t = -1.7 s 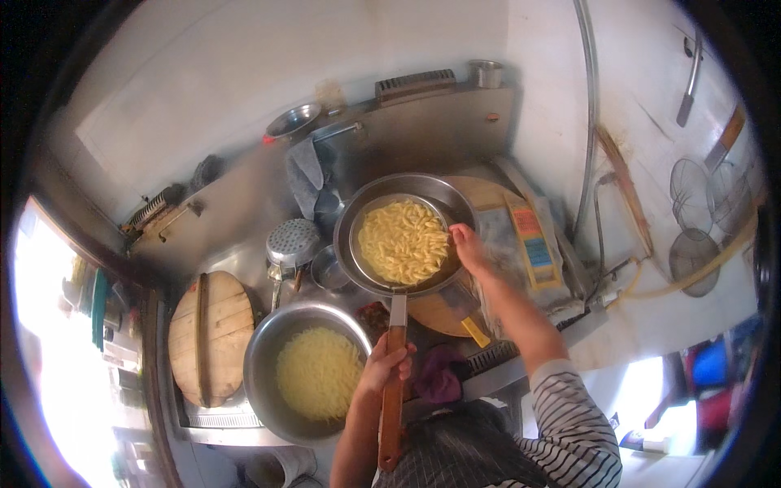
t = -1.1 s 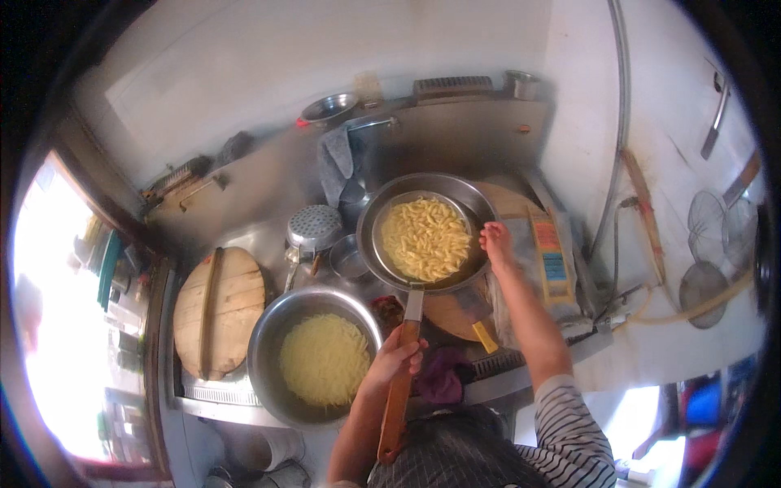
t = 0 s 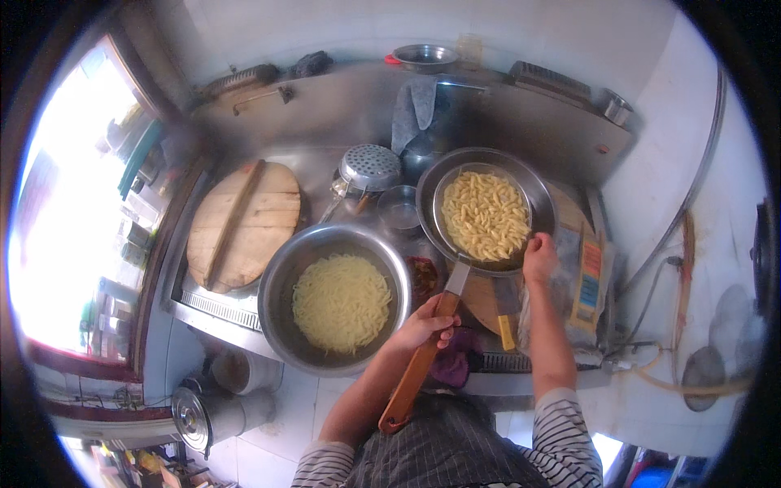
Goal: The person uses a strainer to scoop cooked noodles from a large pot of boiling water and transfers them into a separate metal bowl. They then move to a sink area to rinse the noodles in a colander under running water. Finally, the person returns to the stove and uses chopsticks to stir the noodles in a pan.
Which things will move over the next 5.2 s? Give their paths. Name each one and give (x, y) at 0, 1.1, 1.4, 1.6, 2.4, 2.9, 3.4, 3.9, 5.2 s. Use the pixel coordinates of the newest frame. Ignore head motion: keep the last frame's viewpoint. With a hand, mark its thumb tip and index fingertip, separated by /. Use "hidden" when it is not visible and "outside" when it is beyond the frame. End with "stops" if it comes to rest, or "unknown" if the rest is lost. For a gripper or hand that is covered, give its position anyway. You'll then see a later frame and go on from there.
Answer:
wire mesh strainer with wooden handle: (480, 229) (478, 229) (467, 235) (399, 242) (304, 284) (261, 294) (427, 169) (461, 173) (483, 187)
left hand: (452, 319)/(456, 296) (457, 318)/(461, 293) (447, 329)/(449, 304) (379, 364)/(373, 329) (292, 402)/(280, 372) (297, 405)/(284, 379) (375, 285)/(370, 251) (401, 239)/(404, 208) (443, 296)/(447, 279)
right hand: (535, 239)/(538, 235) (537, 236)/(541, 232) (542, 235)/(545, 231) (534, 239)/(536, 234) (534, 239)/(537, 234) (517, 241)/(519, 240) (493, 201)/(507, 197) (424, 246)/(424, 240) (540, 238)/(541, 237)

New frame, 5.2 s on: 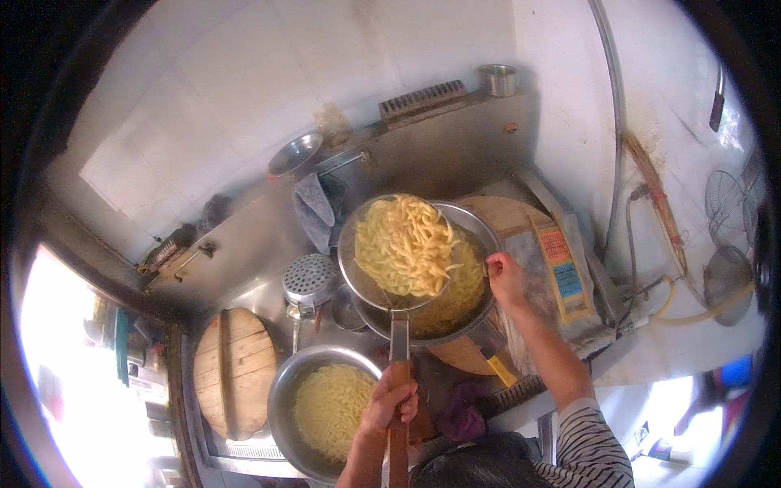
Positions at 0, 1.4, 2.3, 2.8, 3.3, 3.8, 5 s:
wire mesh strainer with wooden handle: (399, 266) (407, 297) stops
left hand: (409, 388)/(409, 367) (432, 386)/(428, 366) (428, 379)/(424, 363) (427, 385)/(424, 375) (421, 391)/(420, 385) stops
right hand: (492, 264)/(492, 262) (494, 254)/(494, 253) (500, 251)/(497, 247) (496, 260)/(494, 248) (492, 269)/(491, 262) stops

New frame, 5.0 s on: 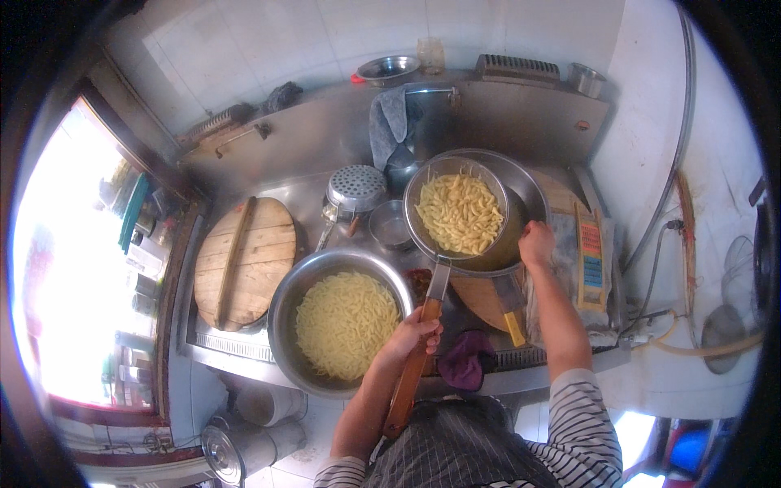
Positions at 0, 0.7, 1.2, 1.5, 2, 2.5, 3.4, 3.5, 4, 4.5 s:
wire mesh strainer with wooden handle: (456, 223) (455, 223) (457, 224) (457, 223) (452, 224) (433, 225) (297, 318) (292, 317) (294, 238) (455, 180)
left hand: (437, 322)/(439, 313) (437, 321)/(439, 313) (437, 321)/(439, 313) (436, 320)/(438, 313) (444, 320)/(443, 308) (438, 332)/(436, 313) (306, 419)/(303, 413) (315, 424)/(307, 414) (323, 369)/(313, 355) (394, 244)/(394, 229)
right hand: (528, 234)/(529, 231) (527, 234)/(528, 232) (527, 234)/(529, 232) (526, 233)/(529, 231) (527, 233)/(528, 231) (532, 229)/(533, 229) (531, 235)/(529, 233) (530, 235)/(529, 233) (493, 208)/(504, 200) (447, 243)/(445, 238)

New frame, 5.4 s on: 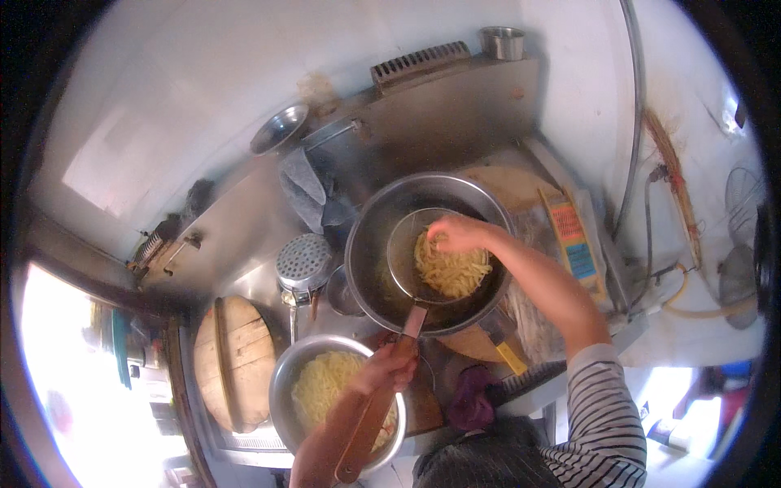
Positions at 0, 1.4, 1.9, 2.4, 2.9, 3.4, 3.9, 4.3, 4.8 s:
wire mesh strainer with wooden handle: (434, 264) (371, 220) (345, 201) (356, 231) (375, 282) (361, 315) (290, 419) (302, 417) (278, 432)
left hand: (406, 358)/(411, 353) (402, 372)/(395, 351) (389, 391)/(382, 362) (393, 402)/(386, 374) (412, 397)/(402, 376) (412, 401)/(402, 389) outside outside outside
right hand: (439, 246)/(434, 237) (480, 261)/(480, 259) (483, 258)/(482, 259) (483, 258)/(483, 258) (483, 257)/(482, 256) (487, 247)/(486, 248) (454, 276)/(450, 276) (354, 363)/(356, 343) (329, 385)/(347, 378)

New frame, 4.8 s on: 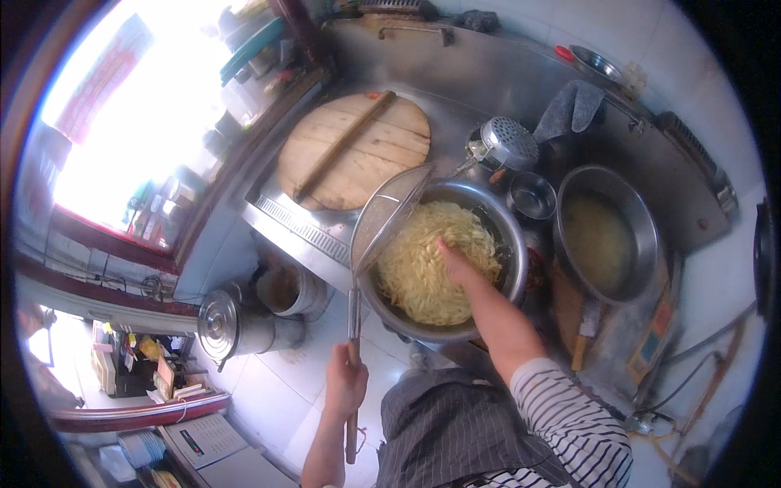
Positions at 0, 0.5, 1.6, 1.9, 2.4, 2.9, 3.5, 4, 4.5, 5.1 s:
wire mesh strainer with wooden handle: (386, 227) (399, 210) (378, 207) (373, 221) (577, 165) (612, 205) (619, 245) (634, 241) (634, 236) (628, 224)
left hand: (358, 365)/(354, 351) (360, 357)/(355, 340) (354, 352)/(348, 346) (370, 355)/(362, 343) (496, 268)/(498, 250) (539, 216)/(545, 208) (561, 267)/(556, 263) (582, 283)/(579, 286) (585, 286)/(587, 283) (578, 254)/(583, 253)
right hand: (436, 238)/(442, 248) (437, 233)/(438, 230) (409, 269)/(406, 249) (462, 255)/(457, 242) (608, 236)/(614, 236) (549, 230)/(548, 218) (596, 276)/(589, 272) (657, 247)/(657, 246) (616, 281)/(618, 279) (618, 278)/(618, 277)

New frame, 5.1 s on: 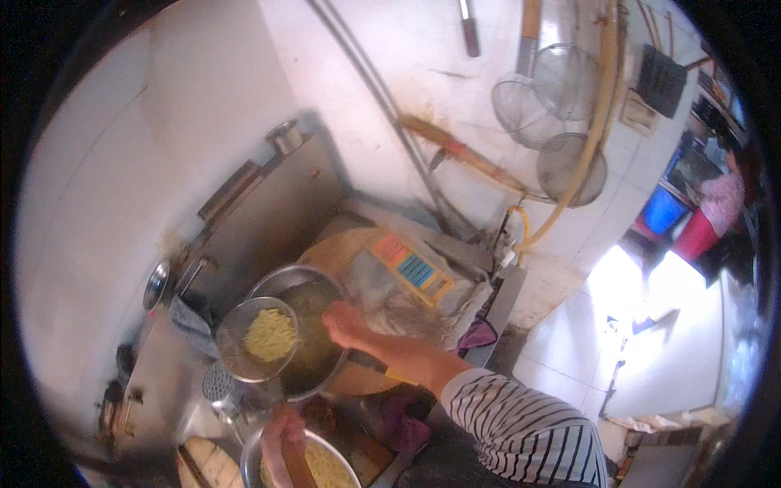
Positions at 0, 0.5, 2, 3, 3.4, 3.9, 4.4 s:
wire mesh strainer with wooden handle: (261, 346) (243, 339) (219, 404) outside (188, 418) (251, 324) (306, 325)
left hand: (279, 413)/(282, 402) (289, 411)/(286, 406) outside/(298, 483) outside outside (267, 404)/(259, 396) (309, 404)/(310, 401)
right hand: (337, 322)/(336, 320) (337, 319)/(339, 320) (347, 309)/(345, 310) (338, 313)/(336, 302) (297, 322)/(302, 305) (317, 380)/(313, 379) (338, 332)/(342, 333)

